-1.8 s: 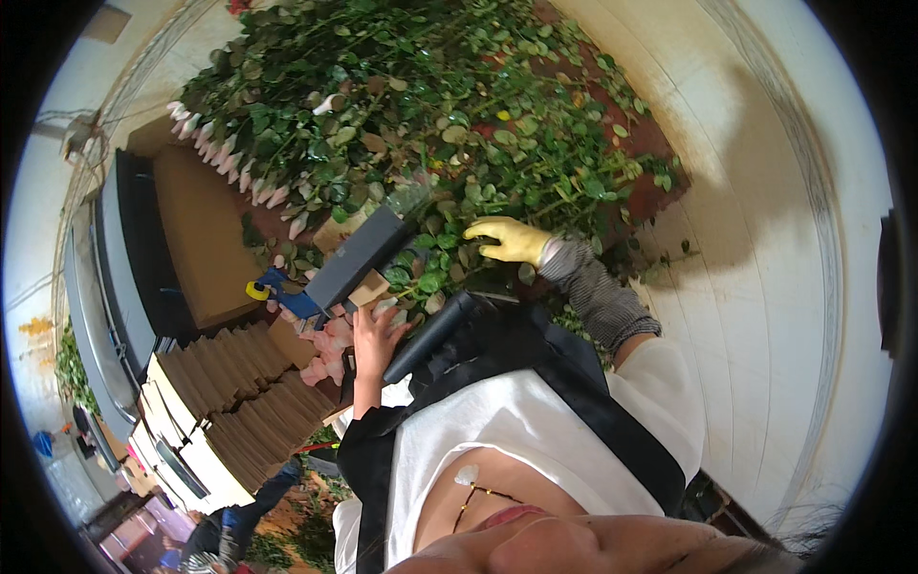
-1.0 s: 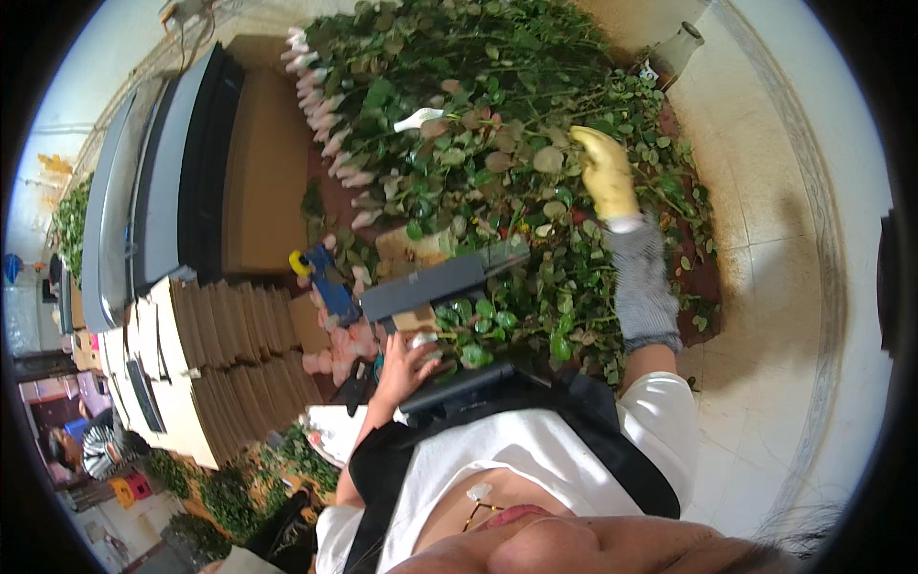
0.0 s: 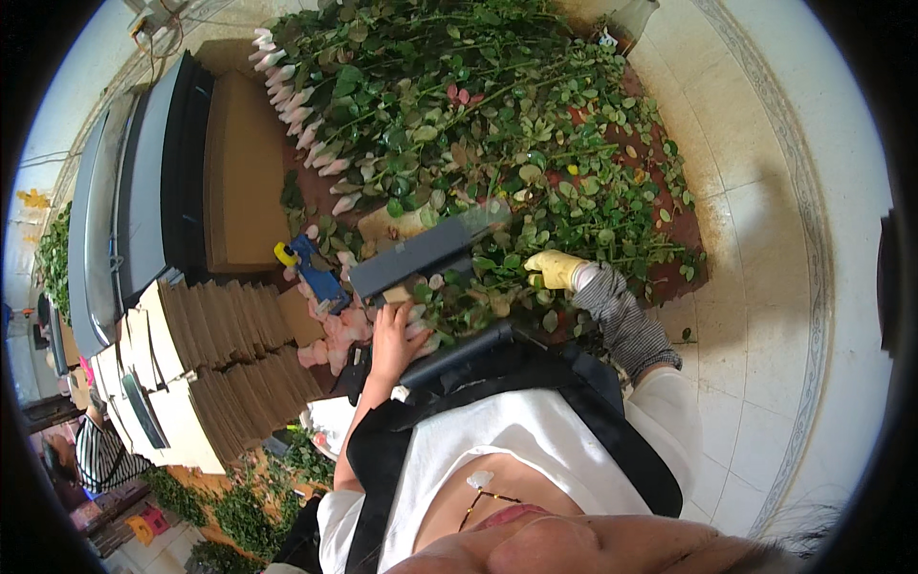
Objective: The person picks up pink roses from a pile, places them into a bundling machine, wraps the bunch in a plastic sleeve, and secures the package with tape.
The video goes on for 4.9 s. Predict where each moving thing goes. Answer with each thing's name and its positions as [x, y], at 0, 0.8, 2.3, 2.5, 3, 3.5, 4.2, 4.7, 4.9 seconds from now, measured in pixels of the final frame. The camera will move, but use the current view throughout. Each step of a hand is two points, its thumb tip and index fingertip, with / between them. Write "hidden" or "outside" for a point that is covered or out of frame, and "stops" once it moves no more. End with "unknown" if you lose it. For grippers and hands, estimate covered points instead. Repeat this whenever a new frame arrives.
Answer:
pink long-stemmed rose: hidden hidden [472, 151] [504, 296] [491, 279] [520, 221] [498, 302] [505, 301] [492, 296]
pink long-stemmed rose: hidden hidden [448, 175] [474, 254] [485, 267] [499, 271] [499, 271] [508, 255] [497, 253]
left hand: [424, 334]/[409, 303] [425, 347]/[409, 314] [426, 336]/[409, 306] [421, 337]/[406, 309] [413, 328]/[406, 308] [425, 324]/[411, 300] [400, 316]/[401, 299] [407, 322]/[403, 301] [405, 304]/[396, 286]
right hand: [532, 279]/[525, 269] [457, 147]/[457, 146] [564, 157]/[548, 139] [586, 232]/[568, 222] [549, 269]/[542, 241] [556, 226]/[549, 205] [513, 280]/[509, 261] [528, 250]/[522, 241] [525, 258]/[514, 249]

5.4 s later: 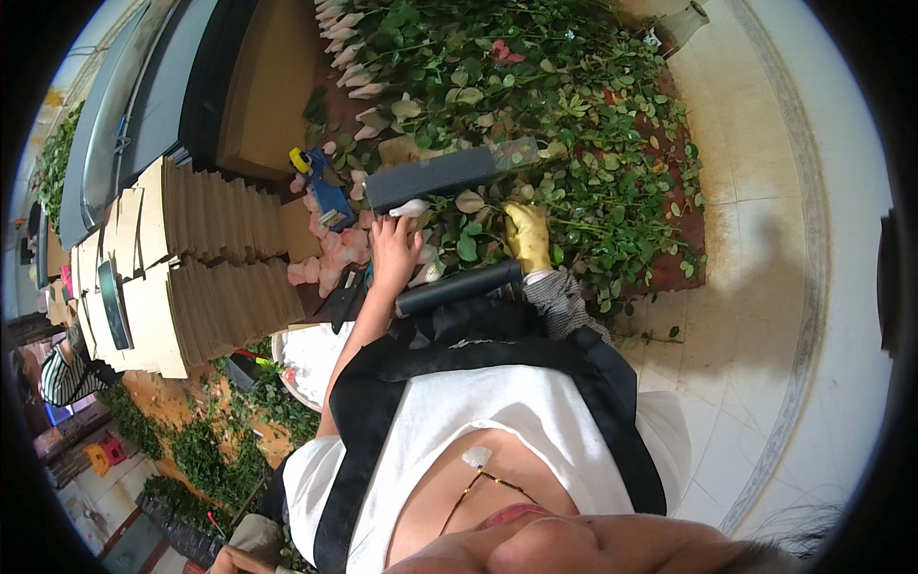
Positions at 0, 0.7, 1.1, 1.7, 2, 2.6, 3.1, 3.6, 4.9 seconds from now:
pink long-stemmed rose: [505, 205] [499, 195] [499, 195] [499, 195] [499, 195] [500, 189] [496, 194] [484, 197] [484, 197]
white mesh bud sleeves: [419, 247] [413, 266] [409, 253] [404, 240] [366, 257] [386, 238] [400, 238] [286, 401] hidden
left hand: [412, 234]/[400, 216] [408, 277]/[406, 282] [410, 258]/[398, 266] [401, 238]/[393, 242] [358, 249]/[363, 255] [368, 242]/[372, 243] [396, 225]/[406, 228] [272, 402]/[275, 405] [437, 275]/[429, 266]
right hand: [507, 218]/[502, 200] [449, 265]/[453, 258] [445, 249]/[446, 245] [429, 239]/[435, 229] [436, 235]/[448, 231] [439, 215]/[447, 216] [438, 210]/[445, 204] [439, 212]/[444, 204] [441, 259]/[440, 253]

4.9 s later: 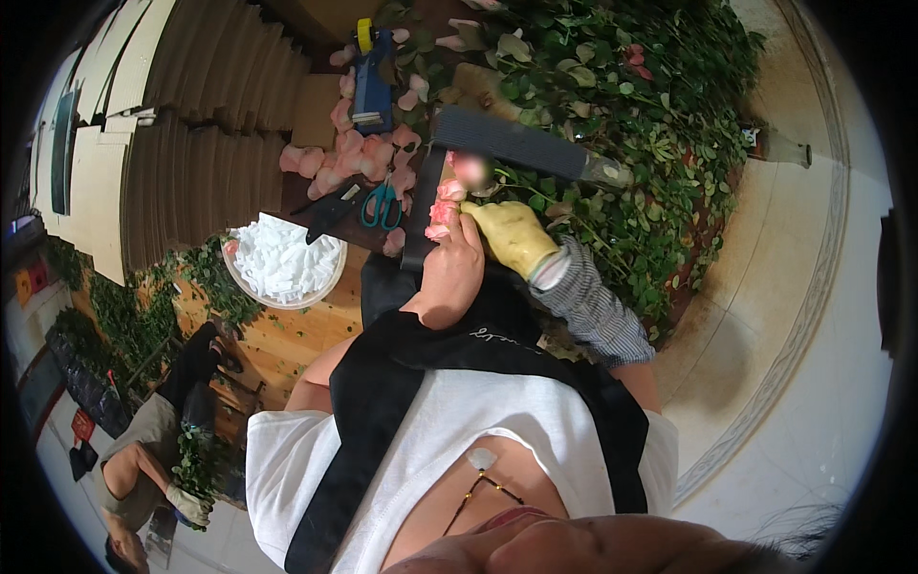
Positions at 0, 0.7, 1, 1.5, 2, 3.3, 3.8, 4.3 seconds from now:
dark gray corrugated wrapping sheet: [495, 284] [495, 284] [495, 284] [495, 284] [495, 284] [488, 276] [475, 215] [475, 221]
left hand: [459, 239]/[457, 225] [473, 237]/[463, 223] [475, 220]/[468, 210] [478, 227]/[465, 212] [477, 235]/[465, 222] [429, 192]/[444, 183] [338, 117]/[311, 109] [350, 132]/[315, 116]
right hand: [472, 225]/[474, 217] [483, 191]/[484, 178] [482, 197]/[479, 178] [479, 186]/[473, 160] [477, 183]/[470, 160] [573, 354]/[557, 280] [482, 205]/[479, 161] [483, 208]/[483, 165]

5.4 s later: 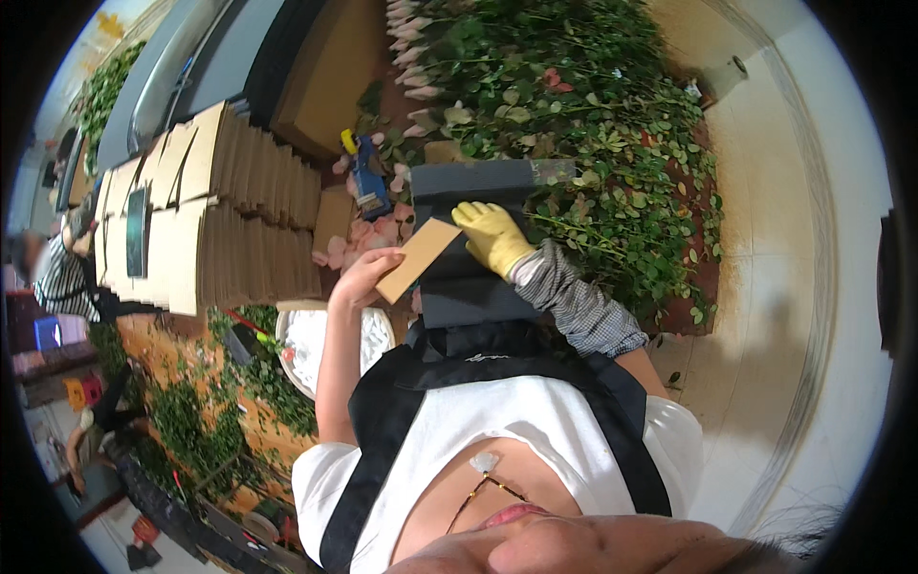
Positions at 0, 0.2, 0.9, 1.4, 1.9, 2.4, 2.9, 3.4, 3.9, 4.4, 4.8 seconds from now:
dark gray corrugated wrapping sheet: [470, 270] [480, 272] [487, 246] stops
small brown cardboard strip: [417, 260] [450, 236] [450, 232] [438, 248] [434, 255] [440, 250] [444, 239] [446, 226] stops
pink long-stemmed rose: hidden hidden hidden hidden hidden [503, 71] [503, 67] [583, 239] [535, 263] [551, 259] [554, 257]
left hand: [393, 249]/[404, 250] [436, 242]/[428, 249] [449, 294]/[447, 274] [441, 309]/[439, 291] [438, 319]/[439, 292] [452, 325]/[450, 289] [468, 308]/[457, 280] [442, 239]/[444, 244] [433, 258]/[438, 250] [422, 267]/[434, 250] [441, 279]/[447, 264]
right hand: [468, 238]/[456, 218] [471, 243]/[461, 226] [497, 218]/[475, 197] [534, 158]/[535, 163] [524, 110]/[531, 112] [516, 82]/[516, 76] [559, 79]/[547, 63] [659, 250]/[645, 236] [581, 282]/[577, 275] [571, 281]/[568, 268] [599, 162]/[610, 147]

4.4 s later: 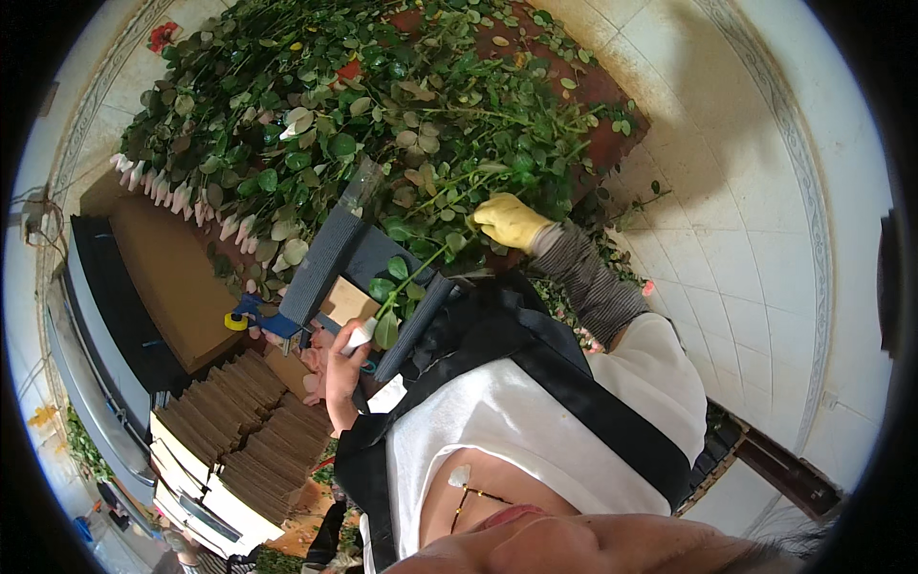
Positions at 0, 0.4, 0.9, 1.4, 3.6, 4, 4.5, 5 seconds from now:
pink long-stemmed rose: [438, 258] [435, 261] [428, 274] [428, 282] [428, 282] [428, 282] hidden hidden
pink long-stemmed rose: [380, 112] [380, 112] [406, 218] [438, 243] [404, 271] [404, 271] hidden hidden
pink long-stemmed rose: hidden hidden hidden hidden [430, 219] [421, 246] stops
left hand: [368, 343]/[363, 321] [388, 338]/[381, 323] [389, 329]/[386, 320] [386, 330]/[376, 319] [379, 317]/[365, 314] [387, 329]/[368, 313] [374, 326]/[345, 306] [379, 320]/[350, 305]
right hand: [485, 230]/[473, 221] [407, 113]/[403, 90] [469, 170]/[452, 164] [478, 218]/[463, 216] [473, 192]/[460, 188] [431, 246]/[396, 226] [368, 300]/[370, 294] [499, 115]/[480, 103]

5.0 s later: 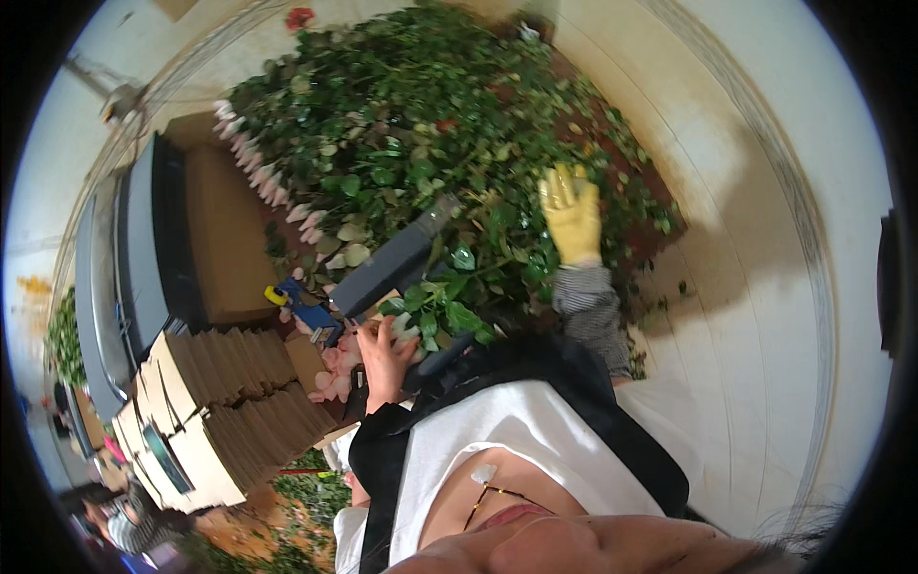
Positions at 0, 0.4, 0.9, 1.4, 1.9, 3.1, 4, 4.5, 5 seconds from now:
pink long-stemmed rose: hidden hidden [357, 132] [333, 119] [354, 153] [462, 262] stops
pink long-stemmed rose: hidden hidden hidden [320, 114] [341, 137] hidden [351, 160] [326, 139] [388, 182]
left hand: [413, 339]/[392, 317] [417, 346]/[393, 318] [422, 359]/[396, 327] [417, 353]/[393, 324] [416, 348]/[392, 321] [419, 346]/[394, 326] [424, 356]/[399, 328] [422, 348]/[397, 322] [424, 341]/[398, 314]
right hand: [567, 187]/[553, 174] [482, 267]/[469, 250] [381, 124]/[376, 119] [355, 99]/[354, 98] [369, 145]/[362, 135] [536, 240]/[515, 232] [386, 136]/[383, 129] [376, 122]/[364, 117] [458, 142]/[434, 135]

